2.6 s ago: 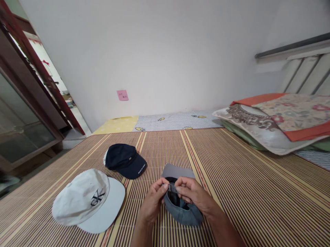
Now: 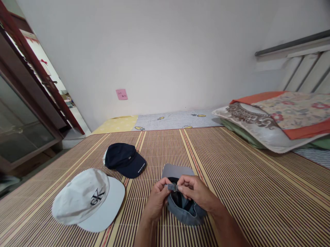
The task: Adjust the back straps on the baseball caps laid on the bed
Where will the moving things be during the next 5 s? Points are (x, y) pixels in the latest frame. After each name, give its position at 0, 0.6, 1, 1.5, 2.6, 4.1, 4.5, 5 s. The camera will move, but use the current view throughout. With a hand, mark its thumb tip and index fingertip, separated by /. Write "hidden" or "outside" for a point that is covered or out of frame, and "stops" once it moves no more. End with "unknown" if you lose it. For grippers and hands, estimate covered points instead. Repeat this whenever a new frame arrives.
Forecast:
gray baseball cap: (183, 198) (183, 199) (183, 200) (184, 199) (183, 197) (185, 198) (185, 198) (189, 201)
left hand: (173, 183)/(170, 191) (176, 184)/(171, 191) (174, 184)/(170, 191) (168, 177)/(171, 186) (173, 188)/(167, 191) (176, 187)/(173, 191) (176, 189)/(173, 188) (184, 198)/(181, 196)
right hand: (177, 187)/(180, 191) (177, 184)/(177, 182) (176, 194)/(174, 186) (178, 192)/(177, 186) (188, 189)/(186, 194) (180, 191)/(177, 186) (180, 187)/(181, 189) (180, 187)/(180, 187)

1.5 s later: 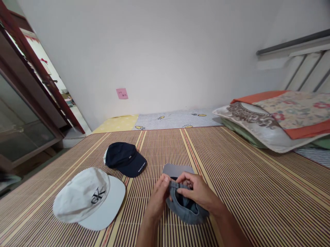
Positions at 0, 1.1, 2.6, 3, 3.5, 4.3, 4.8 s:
left hand: (168, 176)/(171, 186) (173, 187)/(167, 190) (177, 186)/(173, 190) (177, 188)/(174, 187) (184, 197)/(182, 195) (185, 194)/(183, 194) (183, 191)/(182, 191)
right hand: (179, 191)/(177, 186) (188, 189)/(187, 193) (181, 190)/(177, 185) (181, 186)/(181, 188) (181, 186)/(180, 186) (184, 183)/(185, 185) (186, 179)/(186, 182)

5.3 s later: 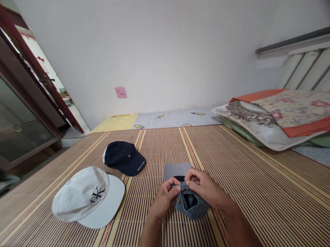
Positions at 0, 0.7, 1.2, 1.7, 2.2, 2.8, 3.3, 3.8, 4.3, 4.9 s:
right hand: (187, 183)/(188, 185) (186, 184)/(187, 187) (187, 184)/(186, 186) (188, 187)/(180, 188) (183, 181)/(181, 182) (184, 188)/(182, 187) (182, 186)/(182, 186) (184, 192)/(183, 189) (184, 193)/(180, 191) (183, 179)/(182, 186)

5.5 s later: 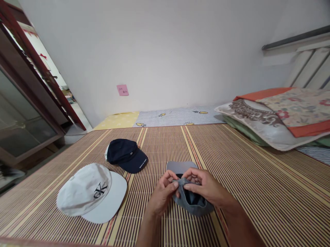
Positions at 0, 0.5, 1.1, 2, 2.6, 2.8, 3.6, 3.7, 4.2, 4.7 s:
left hand: (178, 182)/(176, 181) (178, 178)/(177, 182) (184, 184)/(178, 186) (183, 183)/(177, 186) (181, 184)/(175, 185) (181, 181)/(176, 184) (178, 184)/(174, 183) (178, 184)/(177, 182) (170, 180)/(168, 187) (169, 179)/(170, 185)
right hand: (185, 187)/(183, 183) (185, 185)/(183, 181) (184, 185)/(182, 182) (181, 186)/(179, 183) (180, 185)/(177, 181) (180, 186)/(178, 181) (182, 185)/(180, 179) (182, 185)/(179, 180) (186, 182)/(183, 179) (191, 177)/(188, 180)

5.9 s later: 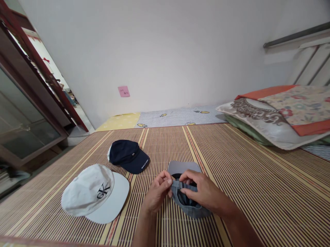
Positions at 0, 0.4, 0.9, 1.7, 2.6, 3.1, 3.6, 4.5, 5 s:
left hand: (172, 178)/(170, 182) (172, 179)/(169, 181) (173, 179)/(171, 183) (173, 179)/(172, 184) (175, 180)/(172, 186) (180, 181)/(174, 186) (173, 180)/(170, 181) (175, 184)/(178, 174) (176, 187)/(180, 178)
right hand: (185, 190)/(181, 186) (185, 187)/(181, 184) (182, 186)/(179, 183) (182, 186)/(178, 182) (182, 186)/(177, 184) (183, 187)/(178, 186) (181, 185)/(173, 181) (183, 180)/(184, 182) (183, 179)/(184, 182)

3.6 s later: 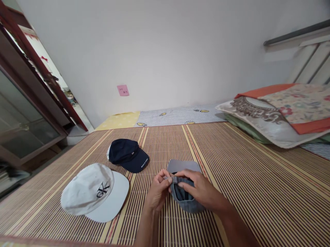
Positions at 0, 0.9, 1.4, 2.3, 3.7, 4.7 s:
left hand: (173, 178)/(169, 180) (174, 183)/(177, 173) (176, 186)/(180, 177) (182, 181)/(177, 177) (175, 177)/(179, 177) (165, 175)/(169, 180)
right hand: (180, 184)/(172, 179) (183, 178)/(184, 180) (183, 178)/(184, 181) (181, 178)/(182, 180) (183, 177)/(184, 180) (194, 192)/(193, 197)

